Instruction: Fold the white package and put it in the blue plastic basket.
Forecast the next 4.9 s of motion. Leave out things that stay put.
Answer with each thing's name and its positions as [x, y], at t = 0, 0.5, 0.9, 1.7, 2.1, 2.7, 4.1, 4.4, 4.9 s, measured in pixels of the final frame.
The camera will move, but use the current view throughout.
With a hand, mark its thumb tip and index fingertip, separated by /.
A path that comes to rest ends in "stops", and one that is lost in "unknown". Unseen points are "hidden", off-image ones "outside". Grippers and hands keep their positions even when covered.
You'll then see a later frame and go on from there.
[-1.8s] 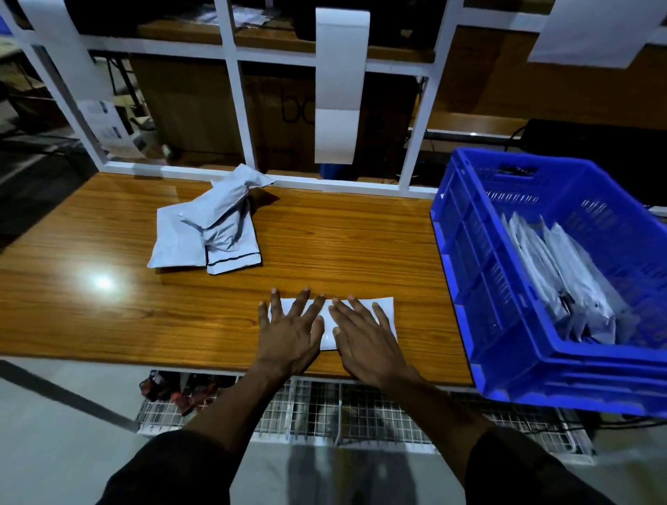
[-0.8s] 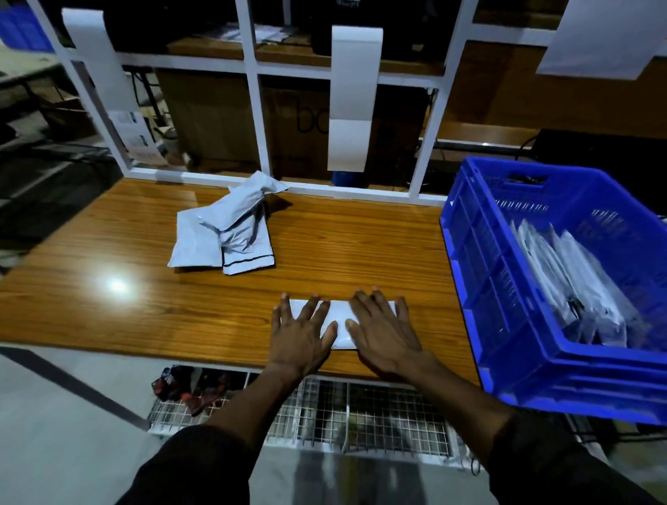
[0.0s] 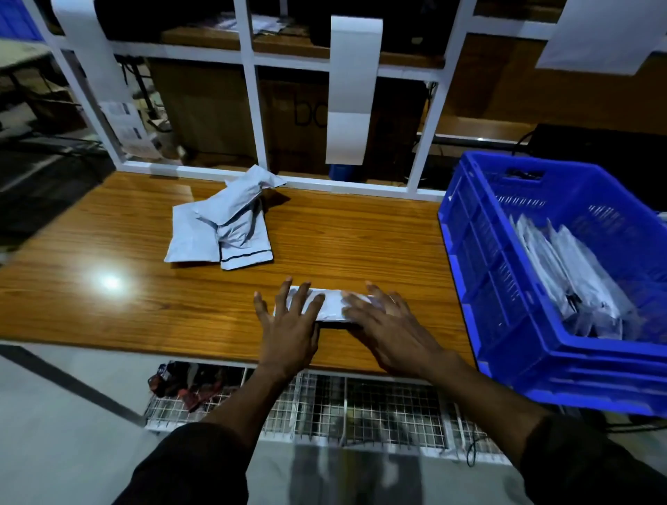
white package: [331, 306] [324, 275] [350, 312] [345, 313] [347, 312] [344, 313] [337, 298] [383, 256] [539, 166]
left hand: [314, 329]/[316, 300] [317, 313]/[300, 275] [330, 321]/[324, 297] [333, 308]/[327, 292] [340, 312]/[328, 287] [338, 312]/[326, 288] [321, 317]/[319, 285] [341, 316]/[324, 284] [405, 320]/[393, 297]
right hand: [359, 331]/[344, 309] [364, 300]/[342, 293] [370, 281]/[359, 270] [346, 310]/[341, 288] [355, 315]/[368, 289] [357, 310]/[354, 285] [354, 331]/[350, 325] [394, 283]/[379, 269] [543, 194]/[532, 166]

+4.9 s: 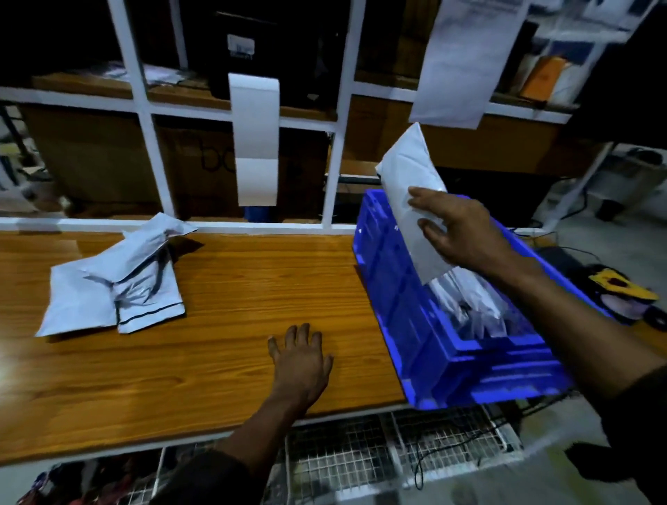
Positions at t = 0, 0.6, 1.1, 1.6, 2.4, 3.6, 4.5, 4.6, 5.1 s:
white package: [416, 201] [499, 235] [491, 269] [488, 270] [467, 266] [475, 268] hidden hidden hidden
left hand: [331, 353]/[318, 332] [354, 344]/[339, 334] [356, 345]/[341, 334] [354, 344]/[340, 334] [355, 345]/[339, 332] [354, 346]/[339, 337] [167, 360]/[159, 345] [161, 357]/[154, 341] [159, 356]/[153, 337]
right hand: [423, 224]/[411, 201] [507, 261]/[500, 257] [495, 287]/[487, 284] [460, 281]/[473, 279] [449, 280]/[453, 263] [461, 246]/[468, 242] [191, 314]/[185, 302] [185, 306]/[168, 280] [161, 270]/[140, 247]

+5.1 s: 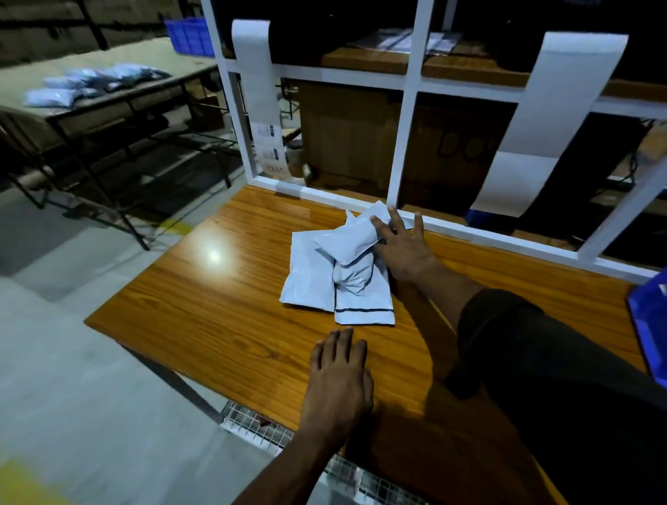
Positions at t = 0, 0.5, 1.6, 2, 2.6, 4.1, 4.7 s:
white package: [355, 234] [416, 316] [481, 408] [478, 410] [478, 409] [481, 415] [485, 423]
left hand: [367, 367]/[362, 340] [366, 370]/[358, 344] [472, 401]/[454, 363] [467, 406]/[455, 365] [442, 386]/[435, 369] [441, 405]/[433, 366] [453, 423]/[442, 372]
right hand: [379, 266]/[365, 237] [426, 337]/[418, 294] [486, 409]/[478, 371] [482, 418]/[476, 378] [478, 411]/[477, 373] [459, 415]/[451, 374] [478, 466]/[478, 427]

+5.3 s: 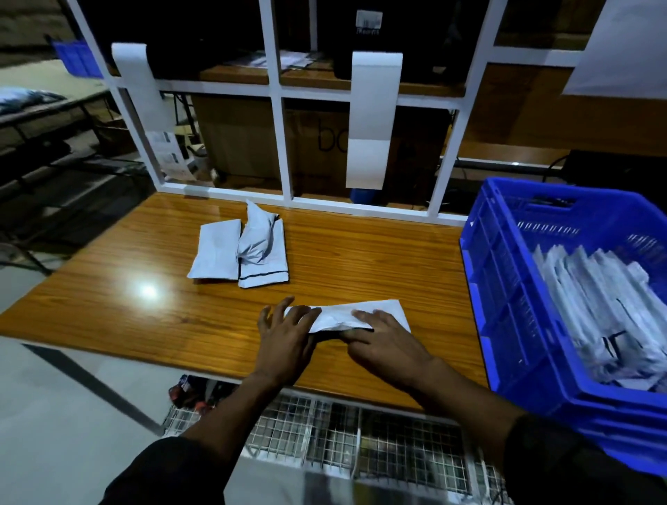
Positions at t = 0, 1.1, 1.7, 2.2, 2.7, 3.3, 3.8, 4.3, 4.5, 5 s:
white package: [349, 318] [362, 330] [356, 330] [359, 331] [362, 327] [353, 319] [451, 257] [648, 212] outside outside
left hand: [314, 335]/[316, 312] [338, 332]/[334, 313] [338, 334]/[334, 312] [337, 335]/[330, 315] [348, 339]/[337, 311] [330, 341]/[327, 305] [402, 343]/[387, 310] [441, 353]/[428, 328] stops
right hand: [358, 349]/[357, 351] [346, 343]/[346, 322] [365, 339]/[371, 309] [356, 336]/[352, 310] [375, 351]/[354, 319] [354, 347]/[345, 344] [451, 255]/[431, 233] [653, 215]/[624, 193] outside outside

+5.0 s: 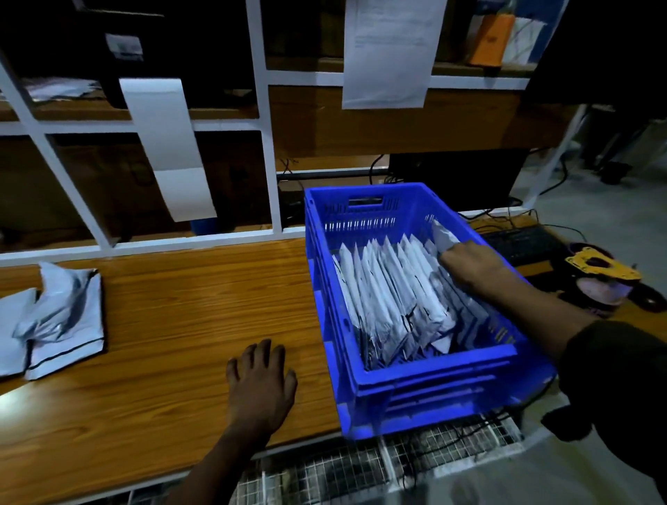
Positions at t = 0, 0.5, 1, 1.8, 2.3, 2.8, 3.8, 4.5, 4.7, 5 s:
white package: [454, 255] [439, 260] [447, 242] [438, 265] [439, 265] [442, 273] hidden hidden hidden hidden
white package: [53, 303] [53, 303] [53, 303] [53, 303] [53, 303] [53, 303] [53, 303] [44, 302] [42, 310] [96, 385]
left hand: [291, 372]/[279, 355] [291, 373]/[279, 356] [291, 372]/[279, 354] [291, 371]/[279, 354] [291, 371]/[279, 353] [291, 371]/[279, 353] [41, 421]/[18, 401] [39, 418]/[17, 397] [38, 418]/[12, 395] [52, 439]/[13, 396]
right hand: [454, 266]/[451, 262] [443, 277]/[434, 276] [448, 262]/[441, 257] [433, 281]/[431, 267] [424, 272]/[430, 263] [392, 275]/[405, 254] [92, 361]/[97, 332] [45, 331]/[41, 325] [63, 344]/[53, 342] [143, 409]/[140, 410]

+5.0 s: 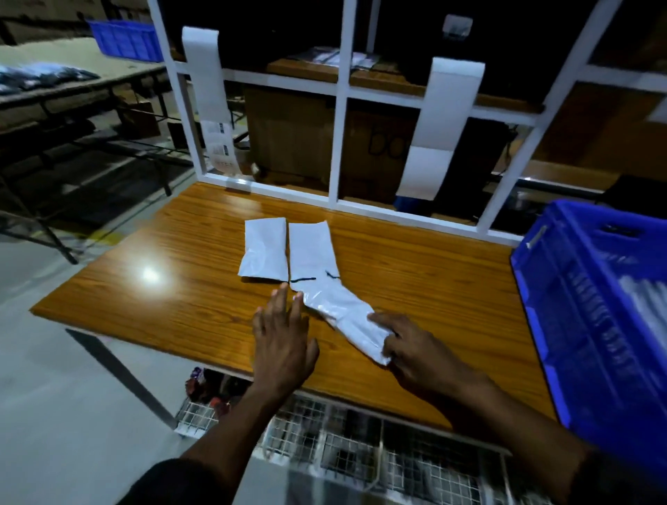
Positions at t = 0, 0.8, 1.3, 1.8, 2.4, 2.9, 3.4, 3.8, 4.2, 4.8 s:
white package: [345, 315] [386, 349] [390, 359] stops
left hand: [312, 343]/[297, 299] [347, 371]/[347, 342] [385, 366]/[366, 337] [396, 366]/[378, 342] [399, 363]/[380, 332] [392, 349]/[380, 326] [394, 361]/[381, 329] [366, 350]/[353, 318] [372, 355]/[360, 322] [393, 357]/[381, 330]
right hand: [387, 353]/[388, 353] [404, 341]/[404, 314] [393, 391]/[399, 348] [420, 374]/[421, 335] [410, 372]/[415, 336] [402, 357]/[399, 328] [400, 362]/[400, 332] [420, 361]/[425, 332] [398, 366]/[389, 335] [401, 365]/[391, 334]

